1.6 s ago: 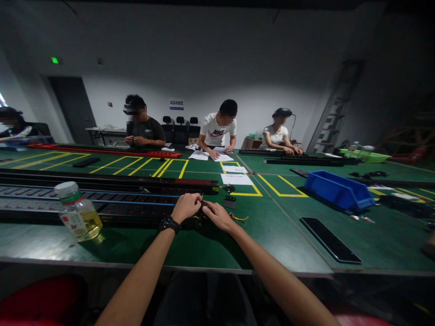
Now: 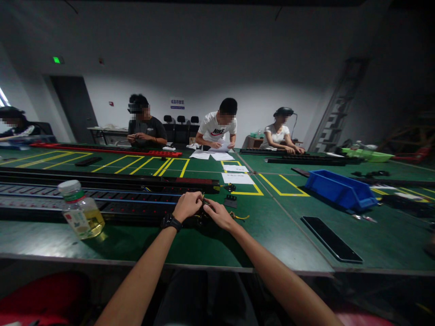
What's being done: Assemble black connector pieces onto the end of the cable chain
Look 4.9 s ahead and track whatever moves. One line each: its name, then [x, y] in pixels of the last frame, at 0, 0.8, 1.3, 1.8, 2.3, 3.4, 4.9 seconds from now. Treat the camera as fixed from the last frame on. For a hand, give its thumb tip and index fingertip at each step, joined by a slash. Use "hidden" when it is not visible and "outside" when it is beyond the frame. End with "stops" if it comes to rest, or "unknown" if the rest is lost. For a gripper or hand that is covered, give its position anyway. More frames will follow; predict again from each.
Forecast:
right hand: [204, 206]/[201, 199] [204, 205]/[201, 199] [204, 205]/[201, 199] [204, 205]/[201, 199] [205, 205]/[201, 199] [205, 204]/[201, 199] [240, 203]/[240, 203]

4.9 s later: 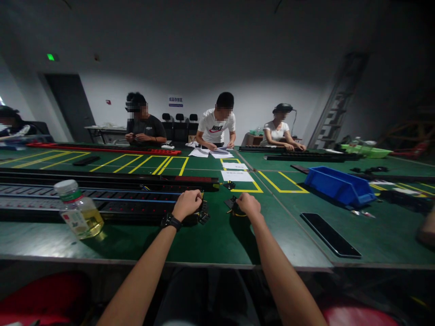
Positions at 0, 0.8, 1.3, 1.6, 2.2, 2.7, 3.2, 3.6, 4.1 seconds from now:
small black connector with yellow wires: [235, 201] [228, 210] [225, 196] [214, 198] [220, 195] [212, 195] [206, 189] [205, 193] [204, 196]
left hand: [198, 198]/[201, 200] [198, 198]/[202, 200] [198, 197]/[202, 198] [198, 192]/[201, 188] [216, 198]/[223, 192] [195, 188]/[198, 186] [199, 188]/[201, 188] stops
right hand: [239, 200]/[239, 201] [228, 212]/[231, 213] [220, 198]/[219, 197] [212, 198]/[212, 202] [217, 193]/[218, 192] [214, 192]/[214, 193] [213, 184]/[207, 187] [210, 189]/[204, 190] [208, 190]/[203, 192]

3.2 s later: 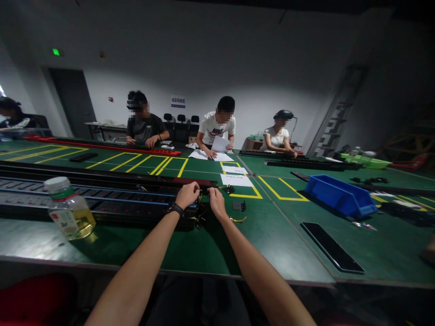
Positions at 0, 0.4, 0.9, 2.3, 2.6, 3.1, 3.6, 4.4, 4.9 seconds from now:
right hand: [212, 187]/[206, 190] [209, 192]/[203, 193] [207, 193]/[201, 195] [207, 201]/[202, 193] stops

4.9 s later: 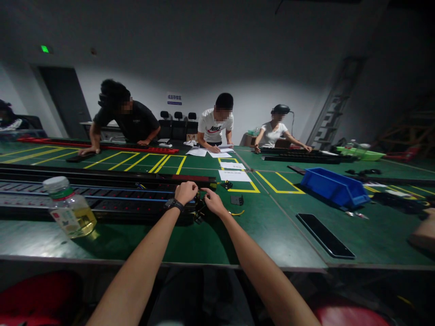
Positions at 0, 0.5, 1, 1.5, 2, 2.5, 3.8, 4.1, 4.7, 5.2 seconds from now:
right hand: [206, 197]/[200, 189] [206, 199]/[199, 190] [206, 199]/[199, 189] [207, 198]/[202, 189] [206, 199]/[199, 190] [206, 199]/[200, 190] [206, 199]/[203, 190] [212, 192]/[210, 184] [224, 197]/[227, 195] [225, 197]/[228, 194]

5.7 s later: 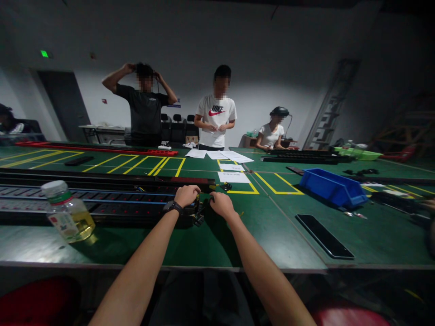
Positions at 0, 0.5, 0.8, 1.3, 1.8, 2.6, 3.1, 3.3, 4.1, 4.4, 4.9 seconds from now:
right hand: [213, 199]/[211, 197] [218, 196]/[217, 197] [217, 197]/[216, 198] [216, 199]/[215, 198] [215, 199]/[215, 198] [214, 200]/[213, 198] [213, 198]/[211, 196] [211, 198]/[211, 191] [216, 199]/[219, 187] [218, 199]/[219, 188] [213, 200]/[212, 187]

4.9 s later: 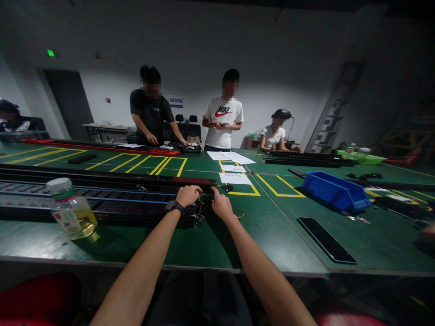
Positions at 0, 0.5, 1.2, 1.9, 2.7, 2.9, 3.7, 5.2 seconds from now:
right hand: [214, 200]/[214, 188] [210, 201]/[206, 192] stops

